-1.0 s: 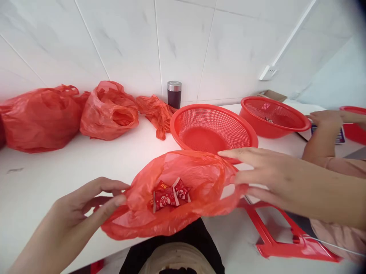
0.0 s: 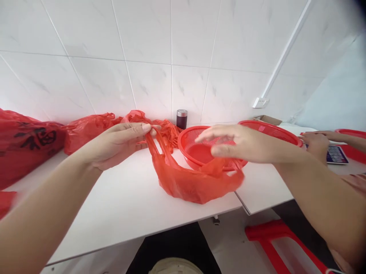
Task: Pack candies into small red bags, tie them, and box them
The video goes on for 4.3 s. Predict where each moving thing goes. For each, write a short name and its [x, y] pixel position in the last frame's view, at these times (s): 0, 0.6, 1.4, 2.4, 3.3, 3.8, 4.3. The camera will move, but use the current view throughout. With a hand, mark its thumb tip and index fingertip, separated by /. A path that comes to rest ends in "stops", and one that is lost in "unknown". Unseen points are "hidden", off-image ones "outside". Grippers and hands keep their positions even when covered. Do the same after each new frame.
small red plastic bag: [193, 177] [174, 174] [148, 161] [138, 157] [154, 174] [156, 182] [160, 186]
left hand: [150, 124]/[158, 134] [142, 123]/[145, 131] [165, 128]/[170, 127] [145, 131]/[147, 137] [119, 155]/[126, 164] [151, 159]/[153, 166] [151, 165]/[152, 171]
right hand: [208, 151]/[196, 141] [200, 122]/[199, 113] [142, 98]/[146, 89] [145, 138]/[145, 135] [182, 149]/[188, 158] [164, 181]/[169, 175] [178, 180]/[181, 179]

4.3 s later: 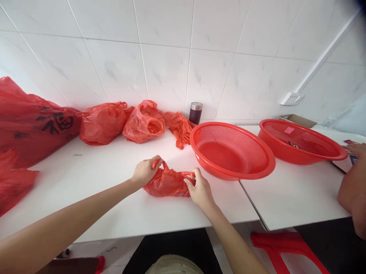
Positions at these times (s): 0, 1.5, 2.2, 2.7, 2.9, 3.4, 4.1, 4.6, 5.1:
small red plastic bag: [169, 183] [168, 189] [19, 192] hidden hidden hidden hidden hidden hidden
small red plastic bag: hidden hidden hidden hidden hidden [183, 124] [189, 87] [183, 134] [175, 169]
left hand: [161, 160]/[161, 166] [163, 177]/[168, 176] [18, 176]/[6, 181] [138, 171]/[136, 174] [167, 171]/[165, 174] [177, 150]/[178, 144] [175, 144]/[173, 139] [176, 137]/[180, 143] [172, 146]/[175, 151]
right hand: [189, 180]/[191, 179] [186, 177]/[183, 178] [181, 181]/[183, 182] [205, 185]/[205, 184] [236, 181]/[236, 179] [193, 156]/[192, 155] [196, 98]/[191, 101] [192, 151]/[190, 144] [179, 164]/[182, 145]

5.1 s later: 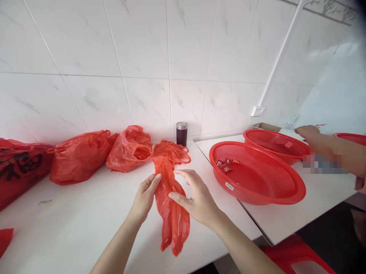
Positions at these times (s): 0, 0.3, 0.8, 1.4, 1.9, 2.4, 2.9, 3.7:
small red plastic bag: [170, 202] [170, 202] [176, 214] [178, 198] [175, 215] [172, 208] [174, 202] [192, 215]
left hand: [164, 175]/[167, 179] [149, 175]/[153, 183] [173, 195]/[177, 185] [142, 197]/[152, 188] [153, 209]/[160, 200] [138, 197]/[145, 196] [144, 203]/[152, 180] [159, 193]/[160, 184]
right hand: [174, 195]/[175, 173] [198, 193]/[188, 190] [184, 194]/[179, 185] [213, 193]/[200, 189] [206, 209]/[185, 202] [204, 219]/[183, 200] [202, 219]/[184, 210] [276, 135]/[273, 130]

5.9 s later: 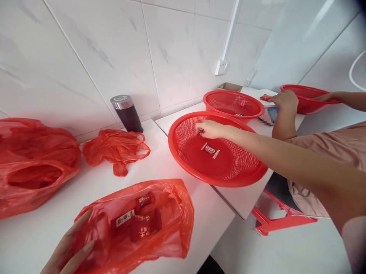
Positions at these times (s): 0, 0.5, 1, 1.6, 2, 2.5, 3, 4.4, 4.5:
small red plastic bag: hidden hidden hidden [139, 238] [117, 260] hidden hidden outside outside
handful of red wrapped candies: [139, 218] [139, 218] [139, 218] [143, 228] [137, 234] hidden hidden hidden hidden
handful of red and white wrapped candies: [209, 149] [219, 146] [215, 145] [151, 235] [151, 252] hidden hidden hidden hidden
right hand: [195, 144]/[193, 143] [202, 137]/[201, 135] [214, 154]/[212, 149] [189, 222]/[189, 226] [182, 211]/[183, 209] unknown

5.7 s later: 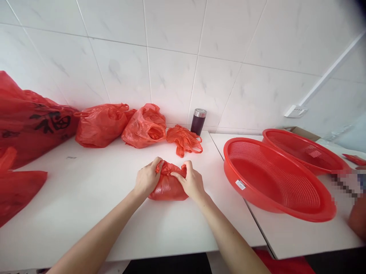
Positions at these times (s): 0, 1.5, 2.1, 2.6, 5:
small red plastic bag: [169, 183] [166, 177] [174, 179] [36, 204] hidden
red plastic colander: [305, 151] [305, 151] [305, 151] hidden [298, 197]
left hand: [160, 165]/[163, 167] [144, 162]/[146, 169] [174, 169]/[176, 166] [52, 178]/[52, 179] [209, 165]/[212, 150]
right hand: [175, 172]/[181, 169] [188, 163]/[191, 165] [194, 162]/[193, 163] [190, 163]/[194, 157] outside/[361, 157]

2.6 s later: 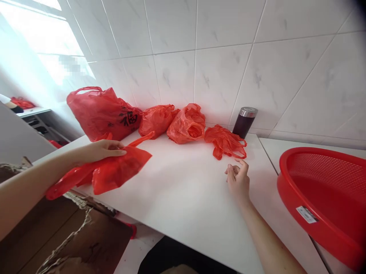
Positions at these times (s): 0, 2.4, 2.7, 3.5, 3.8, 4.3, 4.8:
small red plastic bag: hidden [230, 136] [226, 136] [229, 129] [241, 169] [224, 187] [224, 188]
red plastic colander: hidden outside outside [340, 187] stops
bunch of white and red wrapped candies: hidden [363, 205] [351, 264] [332, 204] stops
left hand: [127, 154]/[127, 154] [254, 174]/[261, 157] [225, 148]/[224, 143] [219, 124]/[216, 130] [221, 161]/[219, 163] [202, 164]/[203, 168] [206, 173]/[210, 159]

